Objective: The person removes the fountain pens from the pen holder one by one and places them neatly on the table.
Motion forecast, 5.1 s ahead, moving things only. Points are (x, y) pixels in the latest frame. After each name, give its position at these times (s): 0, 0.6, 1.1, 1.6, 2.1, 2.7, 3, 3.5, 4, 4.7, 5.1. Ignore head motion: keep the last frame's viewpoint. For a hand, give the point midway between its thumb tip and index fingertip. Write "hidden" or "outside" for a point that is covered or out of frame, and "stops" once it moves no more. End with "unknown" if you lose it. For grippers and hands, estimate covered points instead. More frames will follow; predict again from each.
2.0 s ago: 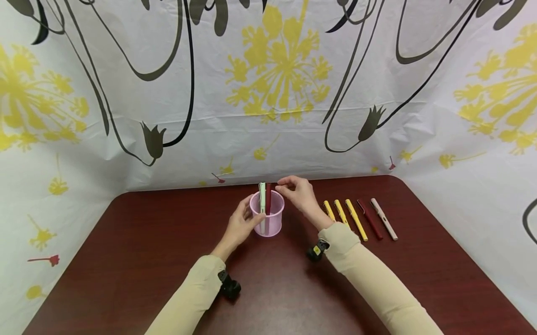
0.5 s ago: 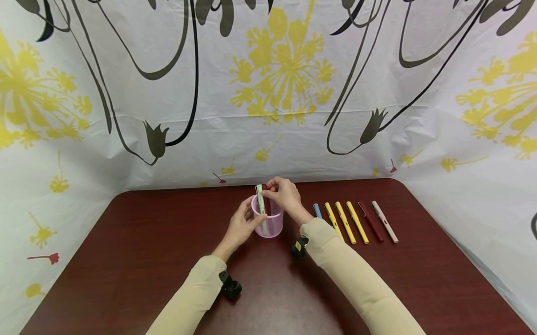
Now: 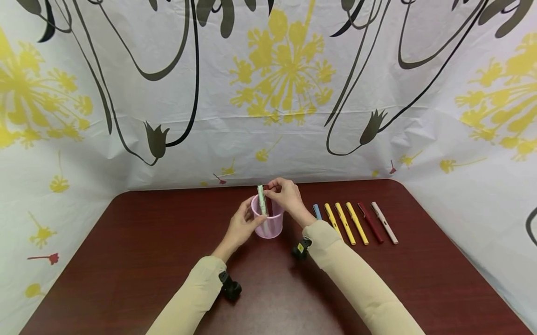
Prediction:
red fountain pen: (269, 207) (273, 203) (276, 197) (280, 190) (292, 188) (308, 192) (317, 193) (333, 195) (351, 197) (375, 200) (390, 202)
right hand: (271, 191) (278, 185) (285, 178) (294, 168) (305, 165) (318, 167) (326, 169) (342, 170) (358, 172) (380, 175) (395, 177)

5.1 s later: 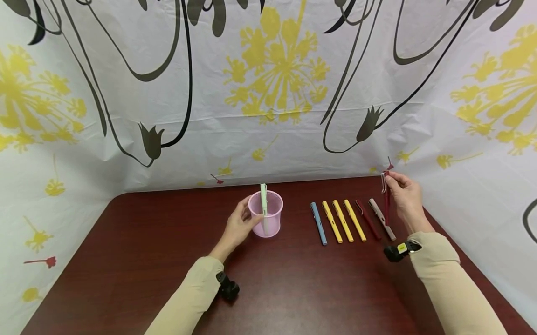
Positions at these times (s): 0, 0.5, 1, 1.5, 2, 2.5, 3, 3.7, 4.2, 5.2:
red fountain pen: (387, 199) (398, 205) (402, 211) (402, 217) (399, 219) stops
right hand: (392, 174) (401, 183) (402, 190) (397, 195) (396, 198) (396, 201) (393, 201) (393, 202) (395, 202) (393, 184)

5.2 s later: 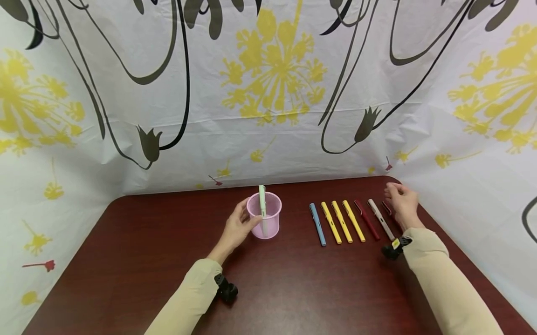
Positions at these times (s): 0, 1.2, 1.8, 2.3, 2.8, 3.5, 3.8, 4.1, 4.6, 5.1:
right hand: (392, 184) (273, 187) (266, 191) (264, 190) (259, 193) (256, 193) (253, 195) (254, 195) (255, 195) (261, 191)

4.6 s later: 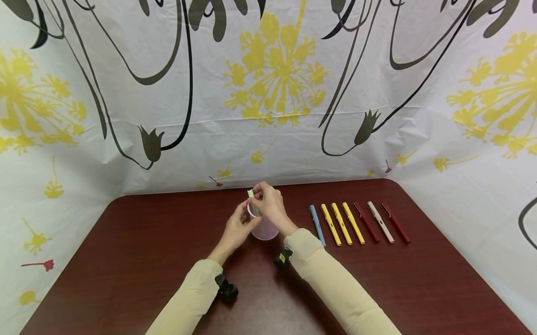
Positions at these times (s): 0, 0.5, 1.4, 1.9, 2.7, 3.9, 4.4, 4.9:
pale green fountain pen: (258, 211) (260, 210) (273, 193) (286, 185) (310, 189) (350, 201) (369, 204) (378, 205)
right hand: (256, 196) (261, 192) (283, 173) (300, 164) (325, 169) (359, 178) (376, 180) (385, 182)

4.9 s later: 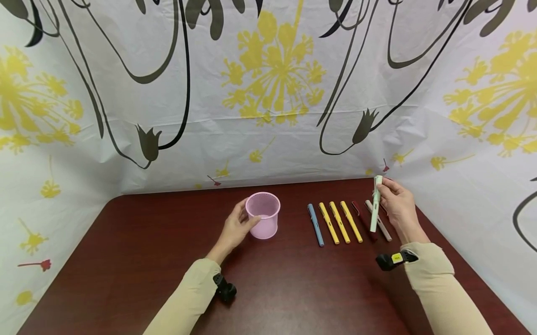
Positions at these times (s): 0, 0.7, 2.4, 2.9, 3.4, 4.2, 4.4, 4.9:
pale green fountain pen: (376, 204) (396, 205) hidden (413, 217) (411, 218) (408, 219) stops
right hand: (383, 181) (402, 183) unknown

